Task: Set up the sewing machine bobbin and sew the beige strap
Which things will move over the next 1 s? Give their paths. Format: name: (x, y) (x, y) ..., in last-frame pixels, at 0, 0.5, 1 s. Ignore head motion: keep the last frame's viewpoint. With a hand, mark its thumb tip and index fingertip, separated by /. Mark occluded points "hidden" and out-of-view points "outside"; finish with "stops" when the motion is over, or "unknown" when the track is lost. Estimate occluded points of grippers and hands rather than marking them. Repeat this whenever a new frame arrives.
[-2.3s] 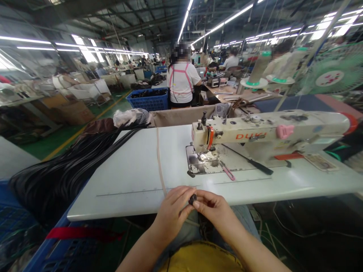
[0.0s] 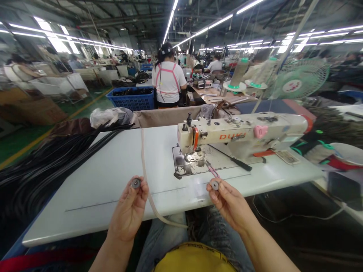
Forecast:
small silver bobbin: (215, 184) (204, 191) (198, 197)
round metal bobbin case: (136, 184) (165, 190) (182, 197)
left hand: (133, 185)/(134, 178) (163, 193)/(163, 184) (181, 200)/(184, 190)
right hand: (220, 183)/(213, 184) (205, 194)/(204, 186) (198, 202)/(195, 192)

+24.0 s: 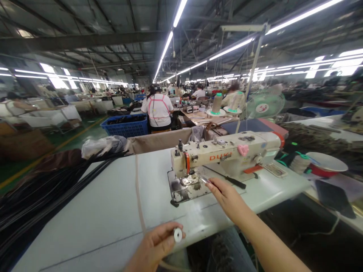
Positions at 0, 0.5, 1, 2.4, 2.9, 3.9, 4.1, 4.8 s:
small silver bobbin: (178, 235) (166, 209) (161, 212) (169, 223) (171, 227) stops
pink thread snips: (206, 182) (190, 228) (191, 218) (179, 229) stops
left hand: (177, 233)/(180, 227) (164, 209)/(168, 203) (159, 213)/(164, 205) (165, 217)/(174, 220) (168, 218)/(177, 226) stops
right hand: (208, 183)/(206, 188) (189, 228)/(192, 236) (190, 219)/(196, 229) (190, 229)/(181, 224) stops

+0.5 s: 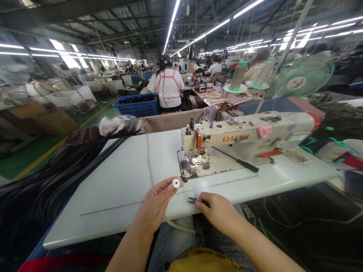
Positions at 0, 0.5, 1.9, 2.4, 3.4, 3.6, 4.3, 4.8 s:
small silver bobbin: (176, 184) (172, 186) (179, 196) (181, 199) stops
pink thread snips: (198, 202) (200, 194) (188, 202) stops
left hand: (174, 183)/(178, 179) (170, 186)/(174, 180) (176, 190)/(184, 193) (178, 192)/(186, 199) stops
right hand: (197, 202)/(200, 208) (198, 195)/(204, 203) (199, 203)/(190, 198) stops

